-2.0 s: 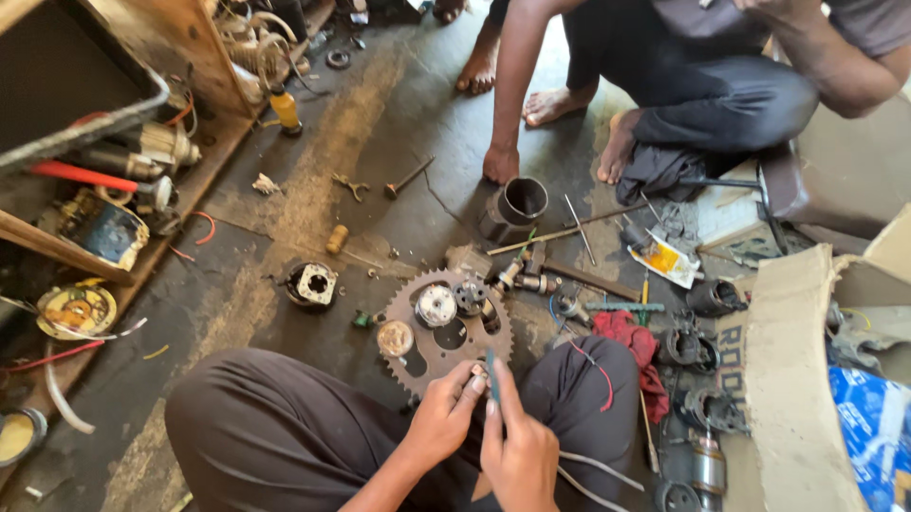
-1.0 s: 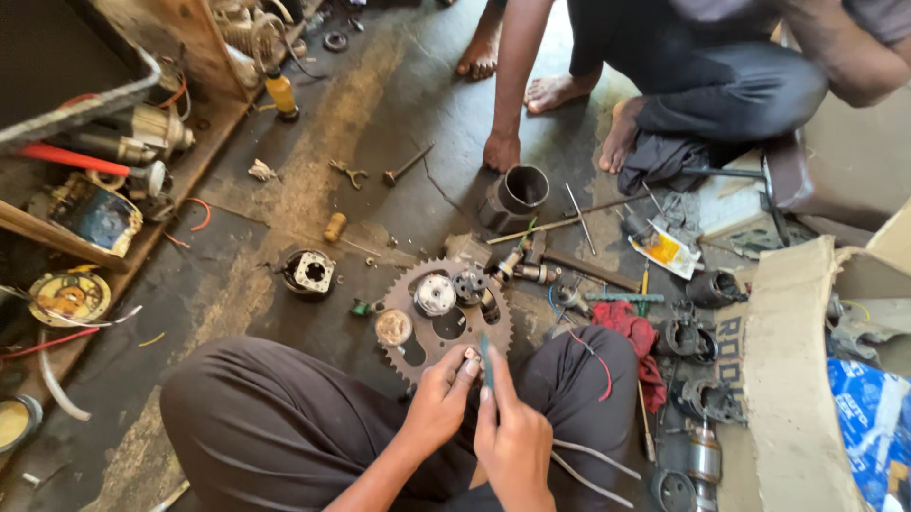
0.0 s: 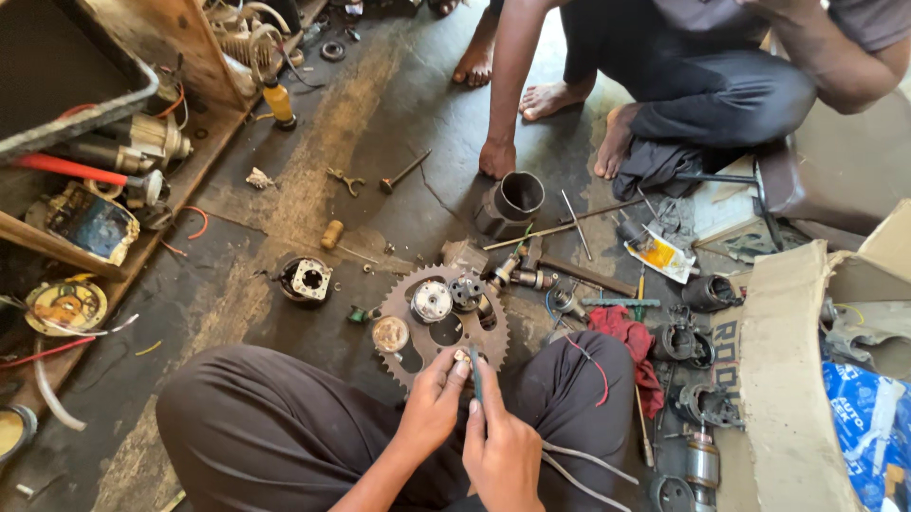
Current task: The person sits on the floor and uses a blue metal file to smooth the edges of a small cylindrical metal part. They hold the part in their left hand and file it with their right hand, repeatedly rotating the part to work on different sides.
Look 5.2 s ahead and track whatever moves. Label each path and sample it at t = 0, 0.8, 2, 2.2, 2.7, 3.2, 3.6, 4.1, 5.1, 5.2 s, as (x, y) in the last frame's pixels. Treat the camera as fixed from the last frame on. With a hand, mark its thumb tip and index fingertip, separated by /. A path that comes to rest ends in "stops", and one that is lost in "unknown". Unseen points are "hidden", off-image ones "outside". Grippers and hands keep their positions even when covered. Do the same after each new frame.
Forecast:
blue flat metal file: (477, 378) (486, 367) (482, 375) (494, 362) (488, 384) (491, 369) (490, 367) (485, 383) (491, 386) (490, 378)
small cylindrical metal part: (463, 357) (474, 370) (468, 362) (480, 370) (471, 365) stops
left hand: (465, 365)/(475, 360) (476, 377)/(480, 377) (472, 368)/(482, 364) (480, 377)/(487, 374) (475, 369)/(483, 368) stops

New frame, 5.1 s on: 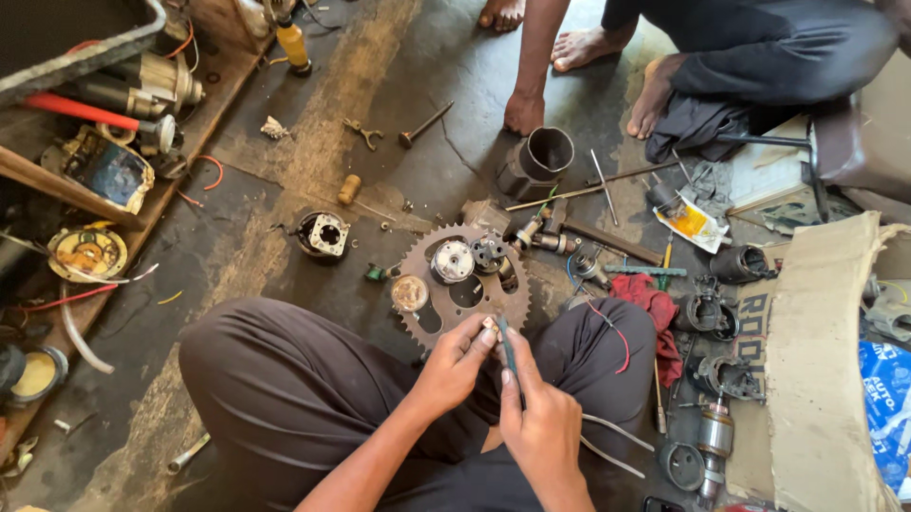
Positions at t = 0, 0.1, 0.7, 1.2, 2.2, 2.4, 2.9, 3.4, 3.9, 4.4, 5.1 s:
blue flat metal file: (508, 348) (508, 341) (524, 341) (513, 350) (527, 333) (533, 330) (527, 330) (515, 337) (511, 346) stops
left hand: (492, 332)/(503, 332) (495, 333)/(503, 336) (491, 329)/(503, 333) (498, 330)/(504, 336) (482, 329)/(493, 300) (498, 343)/(496, 301) (497, 339)/(491, 320) (498, 342)/(500, 323) (499, 343)/(498, 327) stops
right hand: (505, 370)/(514, 325) (507, 368)/(514, 324) (521, 365)/(532, 324) (514, 366)/(519, 324) (521, 360)/(542, 320) (528, 358)/(548, 319) (523, 359)/(543, 320) (515, 367)/(527, 328) (511, 369)/(518, 331) (514, 370)/(520, 334) (505, 370)/(518, 330)

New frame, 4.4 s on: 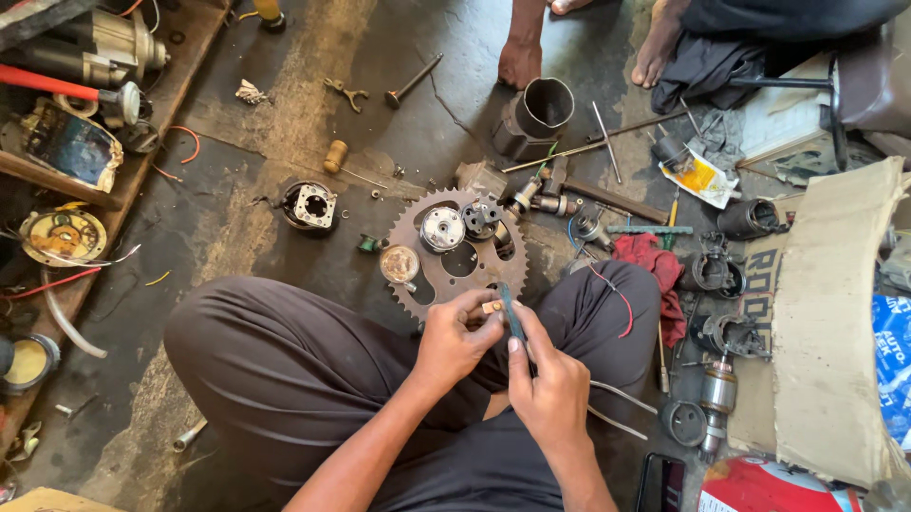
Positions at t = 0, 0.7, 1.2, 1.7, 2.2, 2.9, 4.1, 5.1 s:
blue flat metal file: (511, 314) (510, 319) (506, 302) (506, 313) (508, 312) (502, 316) (512, 293) (499, 306)
small cylindrical metal part: (492, 307) (493, 303) (492, 303) (490, 302) (492, 302) (487, 297) (496, 309) (483, 291)
left hand: (500, 317)/(502, 301) (501, 316)/(501, 294) (496, 314)/(496, 298) (495, 311)/(497, 296) (497, 316)/(498, 295) (491, 308)/(492, 292) (496, 318)/(500, 302) (488, 300)/(498, 294)
right hand: (515, 338)/(520, 302) (506, 338)/(517, 297) (501, 336)/(517, 291) (499, 341)/(517, 293) (500, 338)/(519, 291) (494, 337)/(511, 287) (506, 328)/(520, 280) (498, 334)/(510, 290)

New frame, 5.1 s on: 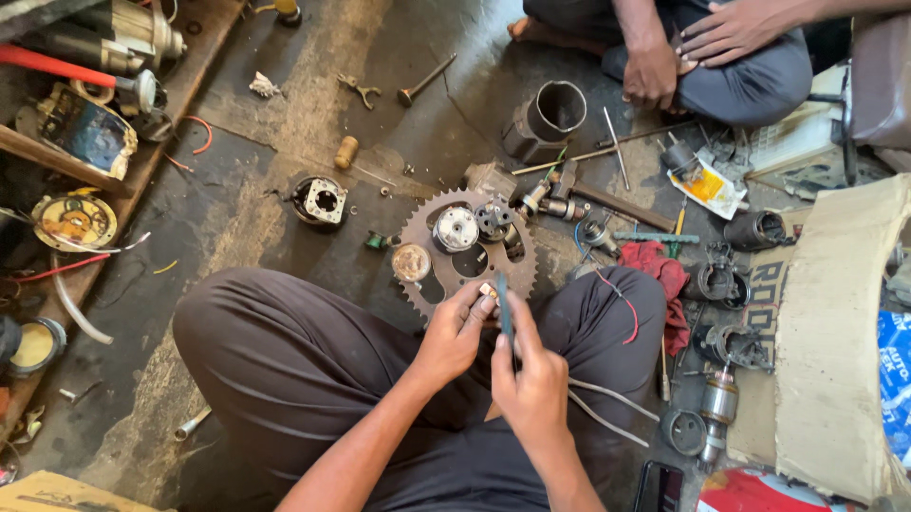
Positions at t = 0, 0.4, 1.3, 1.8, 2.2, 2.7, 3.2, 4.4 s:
blue flat metal file: (504, 307) (501, 309) (539, 294) (552, 262) (540, 252) (534, 263) (527, 271) (528, 288)
small cylindrical metal part: (488, 292) (478, 283) (478, 288) (479, 287) (476, 286) (472, 291) (469, 295) (466, 298)
left hand: (493, 301)/(503, 296) (481, 290)/(493, 281) (477, 292)/(488, 283) (480, 290)/(492, 285) (479, 286)/(490, 284) (474, 294)/(484, 290) (470, 299)/(482, 295) (468, 301)/(479, 297)
right hand: (503, 335)/(516, 291) (502, 341)/(511, 298) (501, 305)/(503, 295) (516, 276)/(515, 277) (509, 268)/(511, 268) (501, 279)/(503, 278) (496, 283)/(498, 282) (490, 302)/(493, 292)

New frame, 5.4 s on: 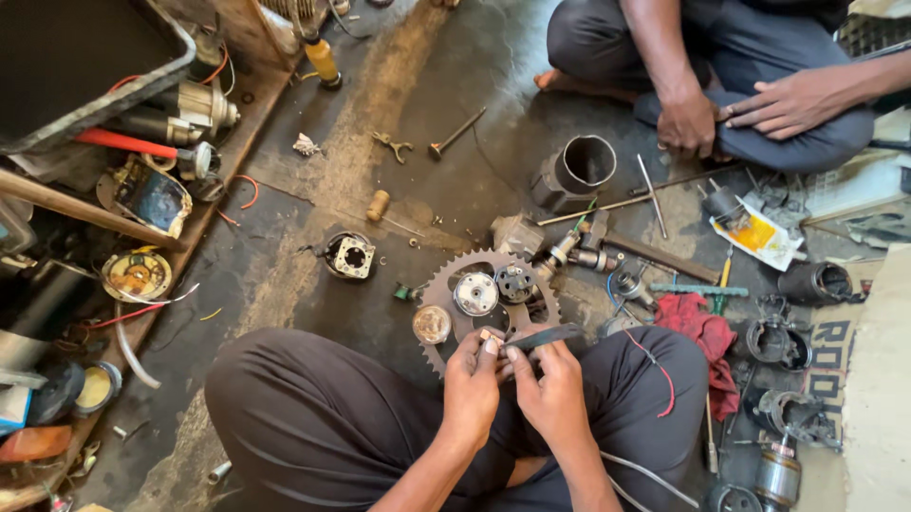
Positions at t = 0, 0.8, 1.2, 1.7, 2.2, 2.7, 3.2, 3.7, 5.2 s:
blue flat metal file: (544, 337) (561, 331) (556, 330) (553, 333) (563, 336) (545, 337) (549, 338) (564, 338) (536, 332)

